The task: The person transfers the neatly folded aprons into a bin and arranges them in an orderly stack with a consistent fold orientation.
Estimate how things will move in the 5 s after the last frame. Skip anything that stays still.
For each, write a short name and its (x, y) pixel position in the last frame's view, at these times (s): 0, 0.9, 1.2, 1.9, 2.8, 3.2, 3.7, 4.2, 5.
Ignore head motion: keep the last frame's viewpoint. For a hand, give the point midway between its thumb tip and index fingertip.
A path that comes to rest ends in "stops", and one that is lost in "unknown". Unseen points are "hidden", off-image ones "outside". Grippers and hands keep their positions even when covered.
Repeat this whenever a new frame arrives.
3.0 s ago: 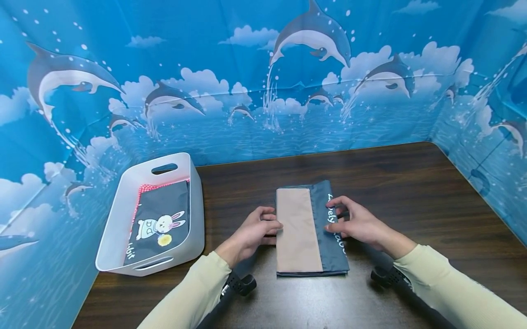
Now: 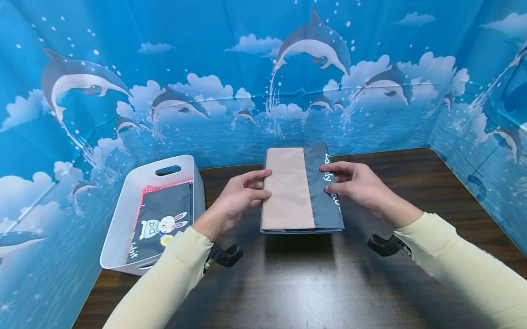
folded pink and gray apron: (300, 187) (288, 183) (272, 183) (228, 189) (174, 205) (160, 209) (147, 215) (143, 215) (142, 205)
left hand: (265, 182) (252, 178) (236, 178) (193, 184) (143, 201) (125, 206) (106, 213) (105, 213) (103, 205)
right hand: (315, 178) (305, 174) (289, 173) (243, 177) (195, 199) (180, 204) (158, 208) (153, 206) (153, 198)

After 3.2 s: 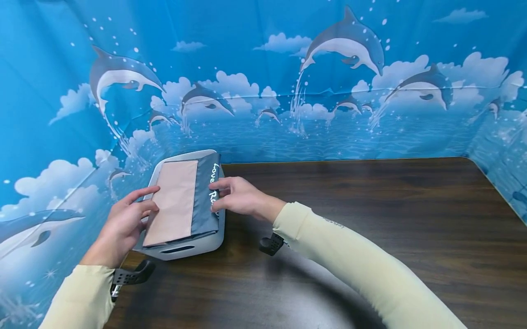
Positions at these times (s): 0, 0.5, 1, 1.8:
folded pink and gray apron: (184, 200) (172, 205) (169, 204) (169, 195)
left hand: (154, 195) (137, 200) (136, 200) (135, 192)
right hand: (203, 197) (183, 200) (179, 197) (179, 189)

